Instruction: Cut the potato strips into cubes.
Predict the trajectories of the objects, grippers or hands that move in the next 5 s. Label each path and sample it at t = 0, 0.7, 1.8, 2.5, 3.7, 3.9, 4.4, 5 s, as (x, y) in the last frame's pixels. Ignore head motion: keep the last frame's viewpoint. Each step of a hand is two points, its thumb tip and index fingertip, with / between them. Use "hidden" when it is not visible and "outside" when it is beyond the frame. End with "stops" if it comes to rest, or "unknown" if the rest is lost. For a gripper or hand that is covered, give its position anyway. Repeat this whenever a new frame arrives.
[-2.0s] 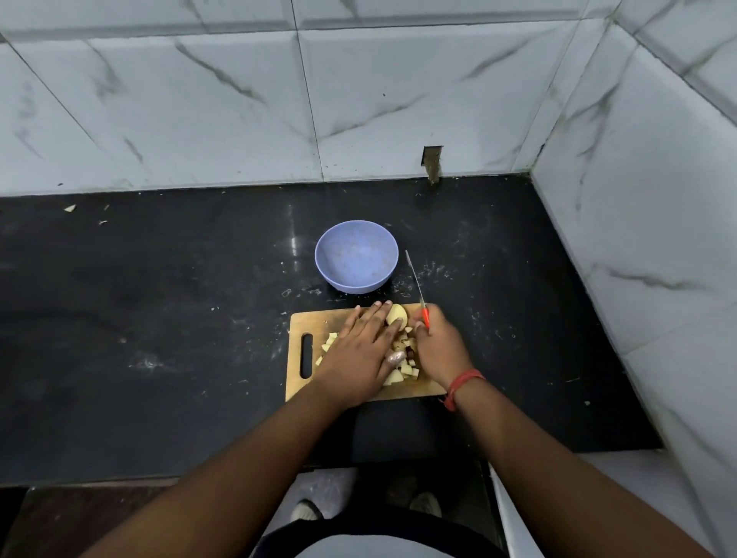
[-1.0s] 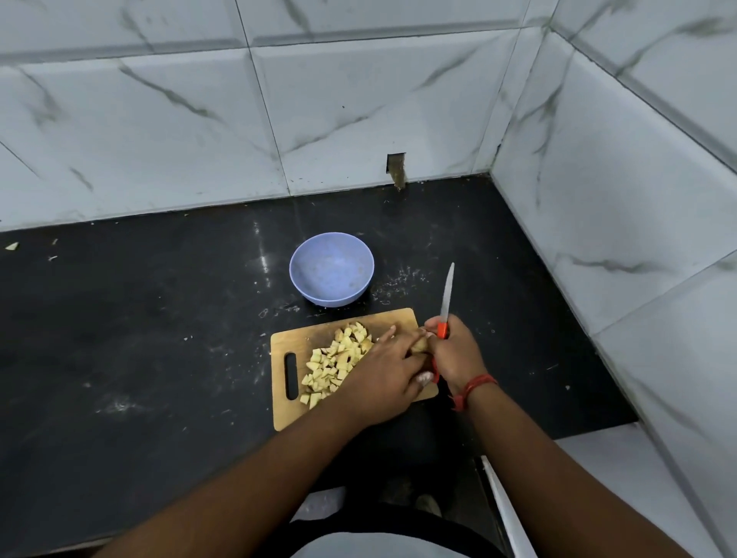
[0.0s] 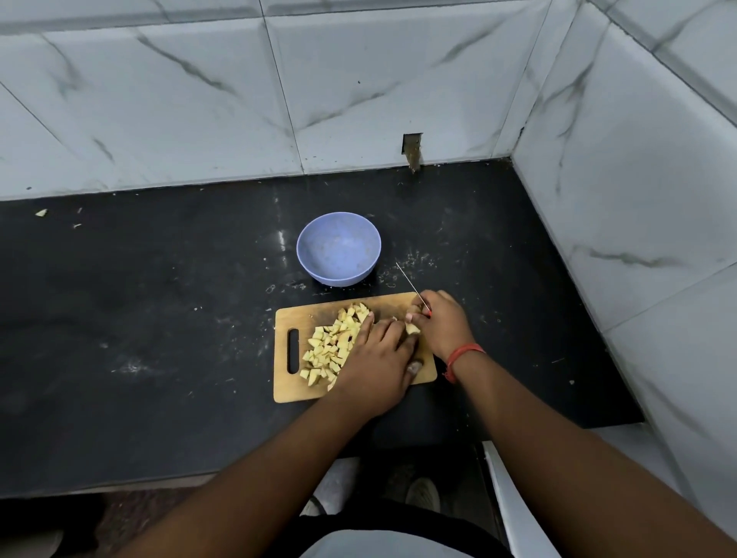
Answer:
knife with orange-red handle: (420, 298) (421, 305) (433, 342) (426, 346) (433, 358) (422, 355) (418, 354) (413, 347)
right hand: (412, 317)/(415, 311) (416, 318)/(412, 316) (445, 364)/(429, 349) (422, 385)/(421, 405) (434, 396)/(435, 382) (427, 390)/(429, 373) (415, 382)/(420, 370) (412, 367)/(415, 386)

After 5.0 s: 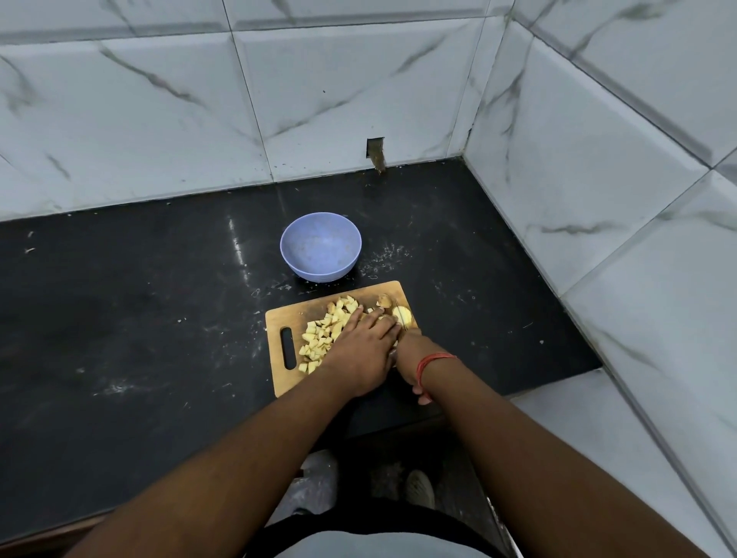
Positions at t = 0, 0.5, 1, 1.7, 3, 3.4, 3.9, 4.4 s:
knife with orange-red handle: (404, 326) (424, 366) (405, 291) (407, 293) (417, 314) (415, 315) (414, 310) (417, 309)
right hand: (406, 343)/(410, 362) (438, 424)/(436, 392) (405, 321)/(413, 314) (416, 315)/(408, 304) (419, 320)/(414, 324) (418, 321)/(414, 325) (413, 315)/(402, 307) (420, 321)/(421, 326)

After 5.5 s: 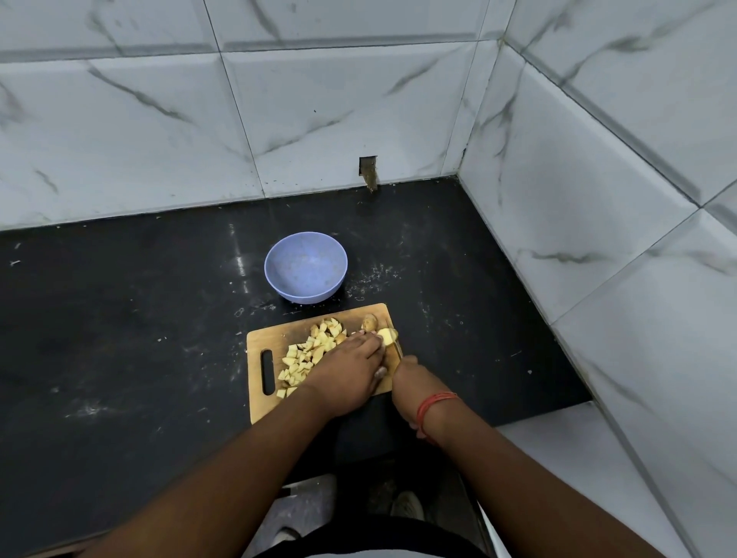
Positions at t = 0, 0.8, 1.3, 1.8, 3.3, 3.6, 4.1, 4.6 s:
knife with orange-red handle: (398, 349) (402, 360) (417, 374) (399, 357) (405, 379) (396, 366) (393, 362) (387, 358)
right hand: (405, 380)/(407, 367) (413, 398)/(419, 385) (423, 417)/(426, 408) (415, 399)/(412, 381) (415, 424)/(421, 406) (414, 406)/(414, 387) (411, 406)/(411, 383) (386, 390)/(394, 369)

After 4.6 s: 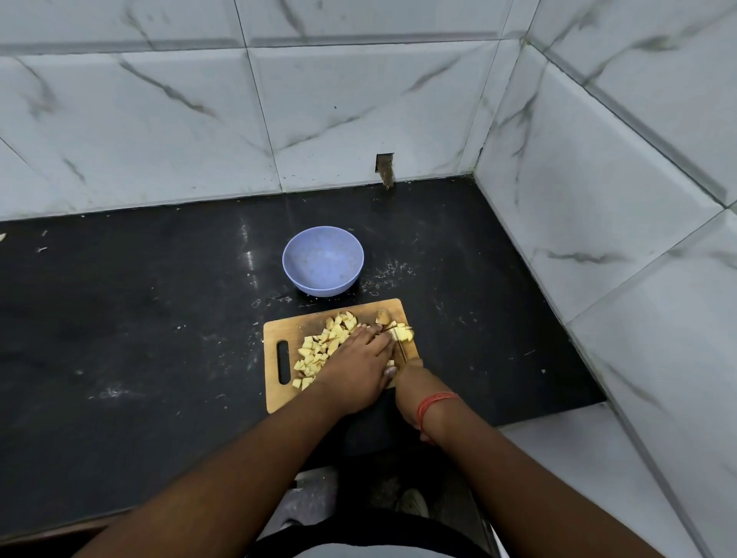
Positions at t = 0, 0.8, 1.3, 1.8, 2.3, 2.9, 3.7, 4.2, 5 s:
knife with orange-red handle: (402, 352) (415, 373) (437, 346) (388, 314) (386, 313) (405, 312) (384, 301) (403, 296) (412, 309)
brown-skinned potato end piece: (383, 318) (383, 318) (383, 318) (383, 318) (383, 318) (370, 311) (379, 317) (383, 320) (391, 325)
pile of diced potato: (322, 346) (322, 346) (322, 346) (354, 350) (356, 348) (355, 362) (355, 362) (330, 340) (333, 340)
left hand: (395, 364)/(392, 332) (397, 365)/(393, 332) (386, 367)/(385, 335) (337, 367)/(314, 332) (344, 354)/(327, 320) (376, 327)/(373, 311) (377, 334)/(370, 329) (391, 352)/(385, 329) (391, 376)/(389, 366)
right hand: (401, 383)/(408, 363) (427, 414)/(432, 399) (433, 364)/(429, 371) (400, 337)/(389, 310) (391, 338)/(386, 311) (395, 327)/(388, 316) (393, 321)/(377, 305) (408, 316)/(404, 312) (407, 326)/(404, 320)

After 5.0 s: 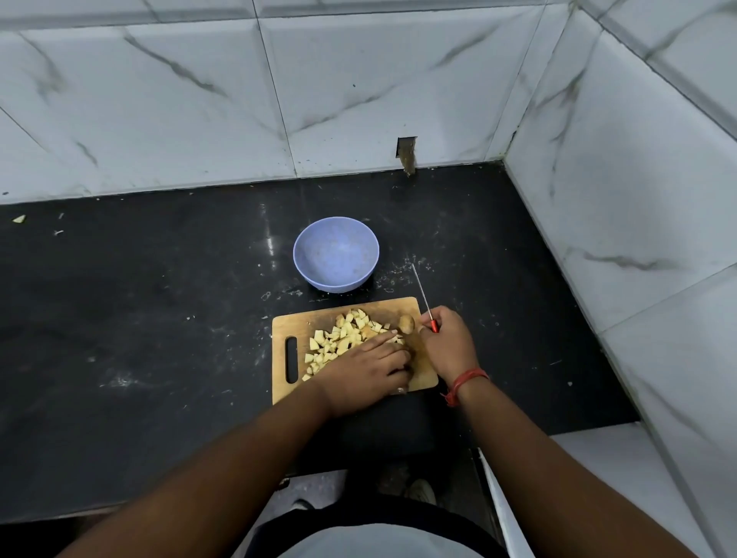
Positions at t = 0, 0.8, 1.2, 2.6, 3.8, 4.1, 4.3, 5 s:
knife with orange-red handle: (428, 311) (431, 315) (418, 335) (428, 347) (412, 336) (428, 365) (441, 341) (402, 306)
left hand: (403, 381)/(402, 370) (409, 355)/(407, 321) (409, 355)/(405, 324) (408, 352)/(404, 324) (407, 352)/(403, 324) (408, 352)/(403, 323) (406, 350)/(404, 321) (398, 346)/(395, 325)
right hand: (423, 328)/(419, 322) (435, 330)/(426, 321) (440, 364)/(432, 359) (453, 390)/(443, 378) (412, 362)/(424, 353) (450, 400)/(445, 392) (447, 365)/(445, 369) (411, 328)/(405, 318)

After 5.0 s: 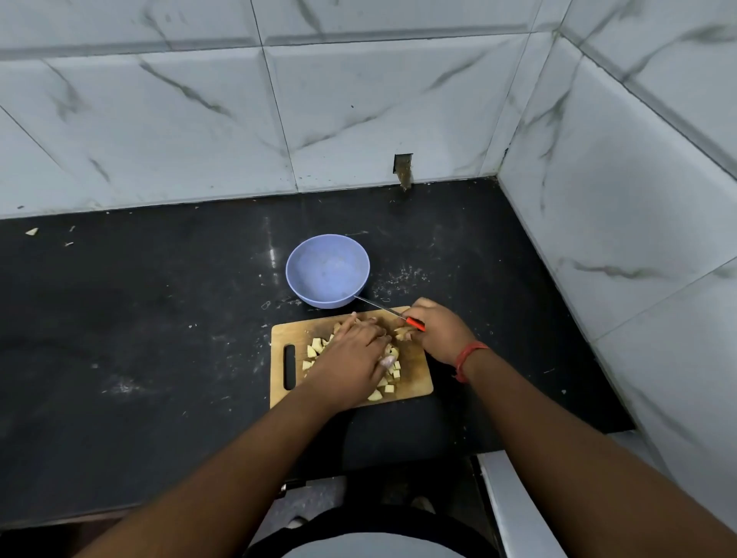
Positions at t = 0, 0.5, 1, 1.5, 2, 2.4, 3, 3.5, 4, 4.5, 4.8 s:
knife with orange-red handle: (398, 315) (404, 312) (429, 320) (417, 340) (415, 343) (411, 336) (429, 368) (413, 350) (408, 344) (435, 375) (457, 349)
left hand: (393, 353)/(390, 333) (406, 360)/(400, 329) (403, 359)/(401, 327) (405, 358)/(400, 331) (404, 358)/(400, 332) (404, 358)/(400, 332) (402, 355)/(399, 332) (402, 356)/(398, 333) (401, 355)/(398, 334) (404, 355)/(401, 333) (412, 355)/(406, 333)
right hand: (407, 336)/(401, 326) (414, 330)/(406, 326) (429, 335)/(427, 341) (436, 375)/(429, 369) (429, 373)/(425, 370) (411, 365)/(416, 363) (435, 405)/(436, 406) (431, 395)/(428, 374) (406, 369)/(407, 401) (431, 392)/(432, 403) (455, 361)/(459, 370)

